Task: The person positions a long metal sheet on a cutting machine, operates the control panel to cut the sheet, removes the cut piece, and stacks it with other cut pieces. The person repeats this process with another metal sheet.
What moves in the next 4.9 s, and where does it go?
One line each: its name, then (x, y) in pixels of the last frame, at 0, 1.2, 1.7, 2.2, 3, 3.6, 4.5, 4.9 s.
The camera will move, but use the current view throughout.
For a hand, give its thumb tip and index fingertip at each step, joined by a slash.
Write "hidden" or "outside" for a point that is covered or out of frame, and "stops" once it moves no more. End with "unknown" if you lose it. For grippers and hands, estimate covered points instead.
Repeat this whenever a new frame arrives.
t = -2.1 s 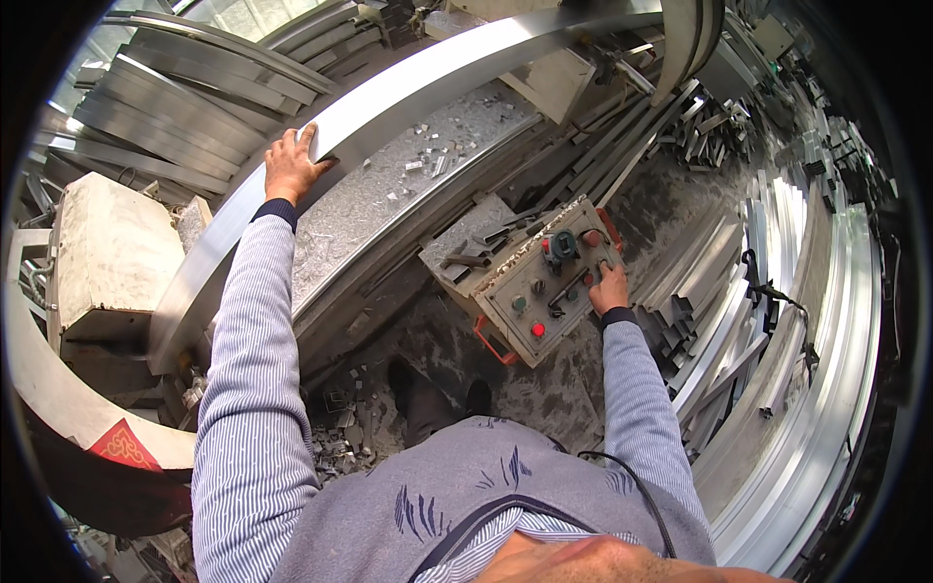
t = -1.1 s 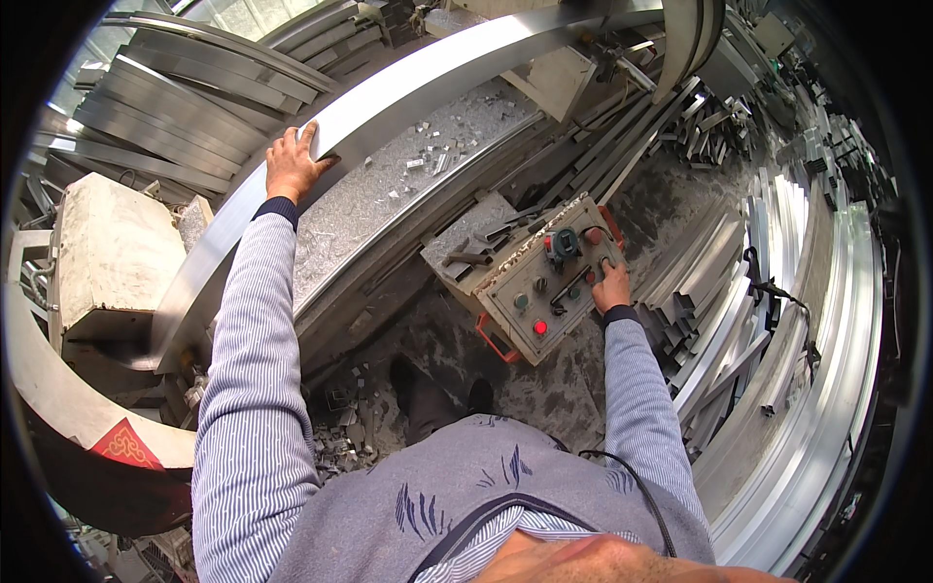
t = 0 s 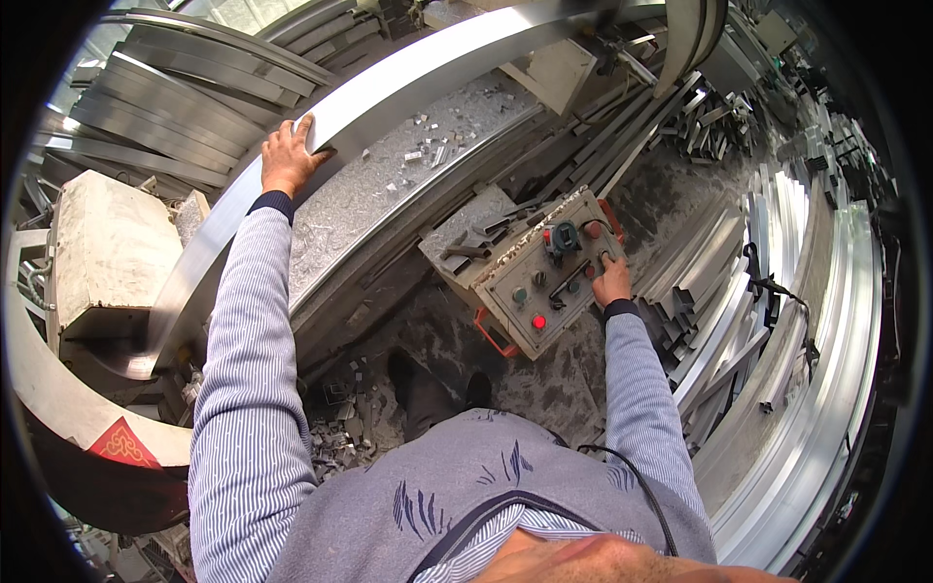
long silver aluminium profile: (327, 124) (325, 123) (325, 121) (324, 121) (326, 121) (330, 119) (345, 116) (346, 111)
right hand: (605, 277)/(605, 255) (605, 278)/(605, 255) (597, 293)/(609, 263) (551, 424)/(553, 424) (552, 390)/(557, 381) (554, 380)/(559, 368) (555, 305)/(558, 318) (555, 309)/(564, 314)

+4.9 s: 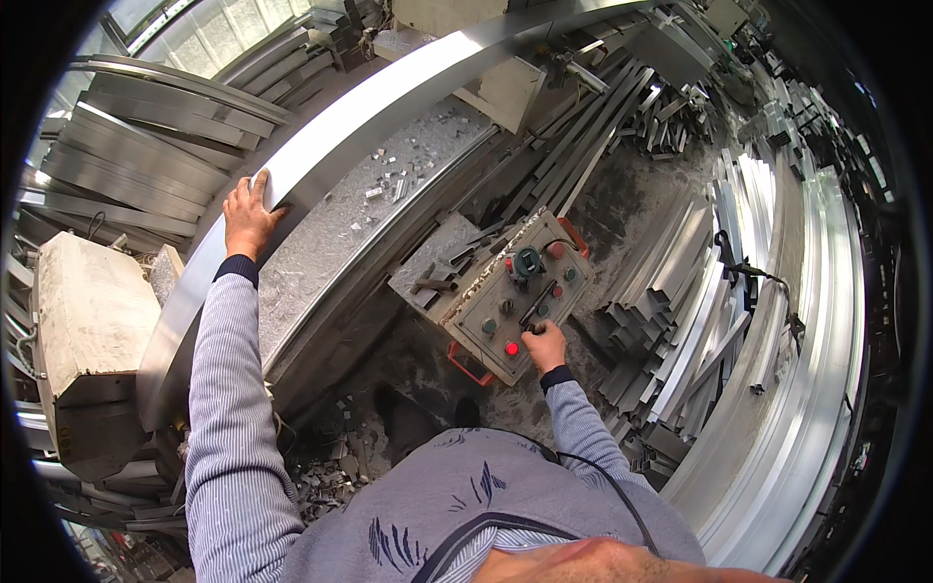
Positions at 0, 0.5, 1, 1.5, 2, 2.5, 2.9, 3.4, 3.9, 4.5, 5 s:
long silver aluminium profile: (300, 160) (307, 155) (301, 162) (246, 223) (217, 269) (248, 269) (211, 277) (197, 391) (206, 567) hidden hidden
left hand: (285, 208)/(264, 171) (285, 210)/(264, 171) (291, 210)/(266, 173) (288, 221)/(266, 190) (215, 305)/(198, 263) (220, 313)/(195, 278) (178, 325)/(158, 286) (199, 488)/(145, 466) (267, 581)/outside outside outside
right hand: (528, 332)/(537, 335) (524, 345)/(533, 339) (545, 359)/(554, 348) (471, 350)/(469, 333) (411, 280)/(411, 267) (344, 172)/(334, 177) (316, 167)/(307, 172) (239, 236)/(230, 237) (175, 529)/(153, 503) outside outside

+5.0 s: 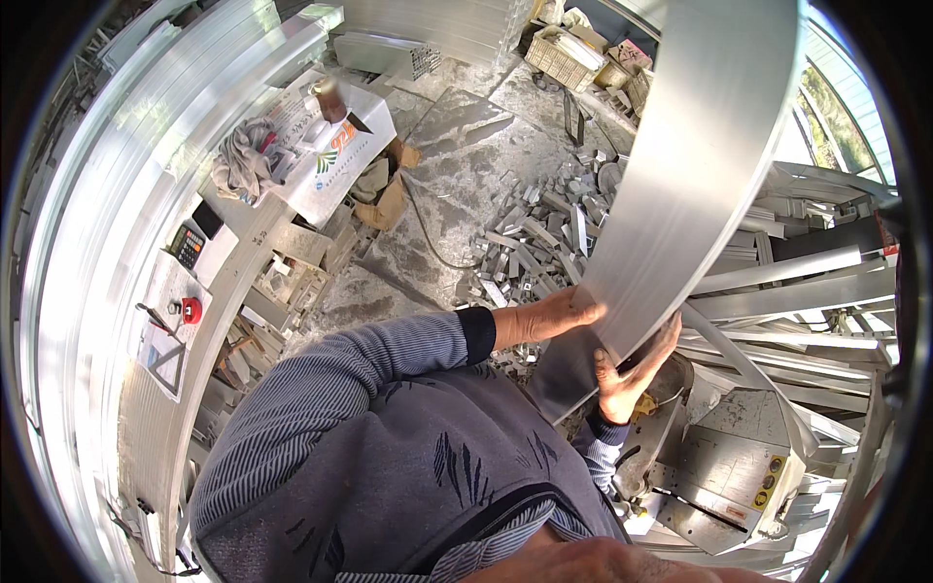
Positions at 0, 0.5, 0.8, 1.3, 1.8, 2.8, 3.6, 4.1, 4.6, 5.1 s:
long silver aluminium profile: (688, 182) (567, 113) (507, 58) (477, 26) outside outside outside outside outside outside
left hand: (597, 312)/(608, 291) (522, 175)/(558, 195) (472, 83)/(504, 100) (428, 10)/(457, 20) outside outside outside outside outside outside
right hand: (597, 351)/(678, 318) (568, 254)/(608, 216) (584, 237)/(602, 234) (627, 233)/(645, 253) (623, 146)/(622, 148) (576, 10)/(575, 11) outside outside outside (523, 2)/(526, 6)

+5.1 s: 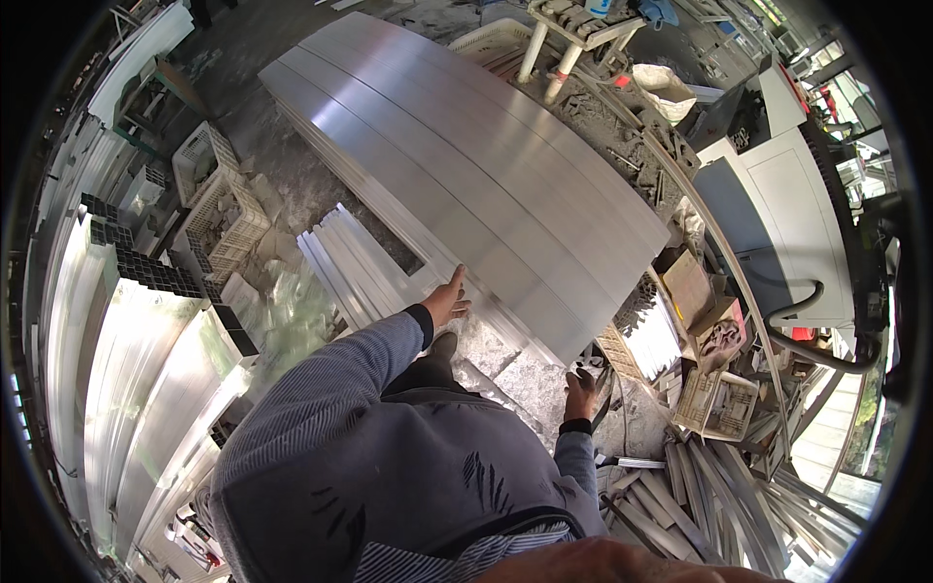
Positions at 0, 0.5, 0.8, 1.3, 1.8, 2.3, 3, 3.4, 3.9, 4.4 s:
long silver aluminium profile: (434, 216) (479, 251) (479, 251) (479, 251) (479, 251) hidden hidden hidden hidden hidden
left hand: (462, 269)/(463, 286) (412, 382)/(396, 379) (462, 387)/(451, 378) (505, 397)/(496, 383) (517, 417)/(513, 404) (512, 469)/(516, 458) (501, 552)/(506, 545) (486, 576)/(494, 565) outside outside
right hand: (570, 375)/(575, 369) (494, 507)/(494, 506) (481, 516)/(484, 512) (427, 527)/(429, 526) (371, 472)/(372, 471) (403, 541)/(402, 540) (374, 521)/(370, 514) (372, 520)/(368, 513) (332, 580)/(329, 575) outside

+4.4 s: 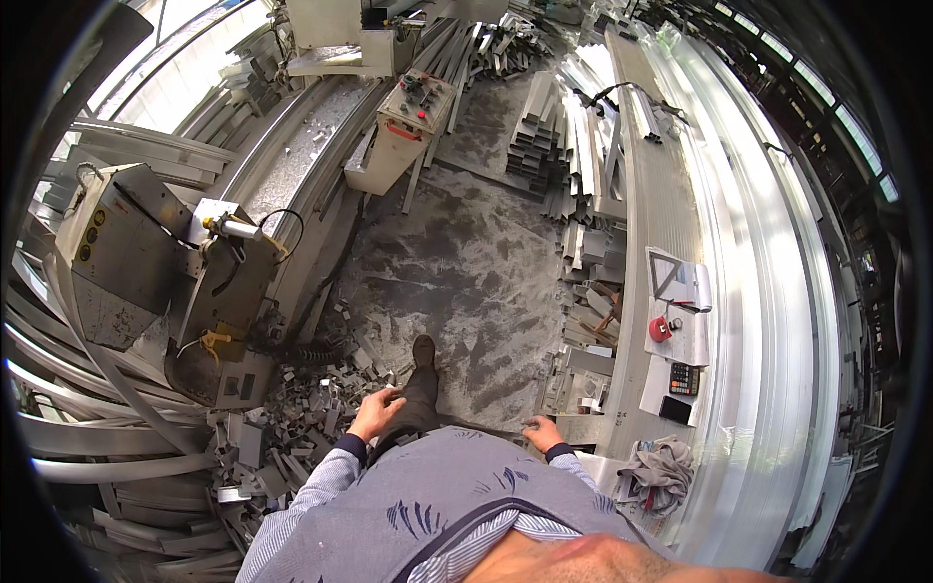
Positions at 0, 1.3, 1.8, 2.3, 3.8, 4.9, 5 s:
long silver aluminium profile: outside outside outside outside outside (352, 40) (351, 41)
left hand: (404, 402)/(399, 390) outside unknown
right hand: (524, 431)/(527, 423) (574, 199)/(574, 200) (545, 179)/(548, 182) (531, 126)/(529, 127) (408, 31)/(408, 29) stops

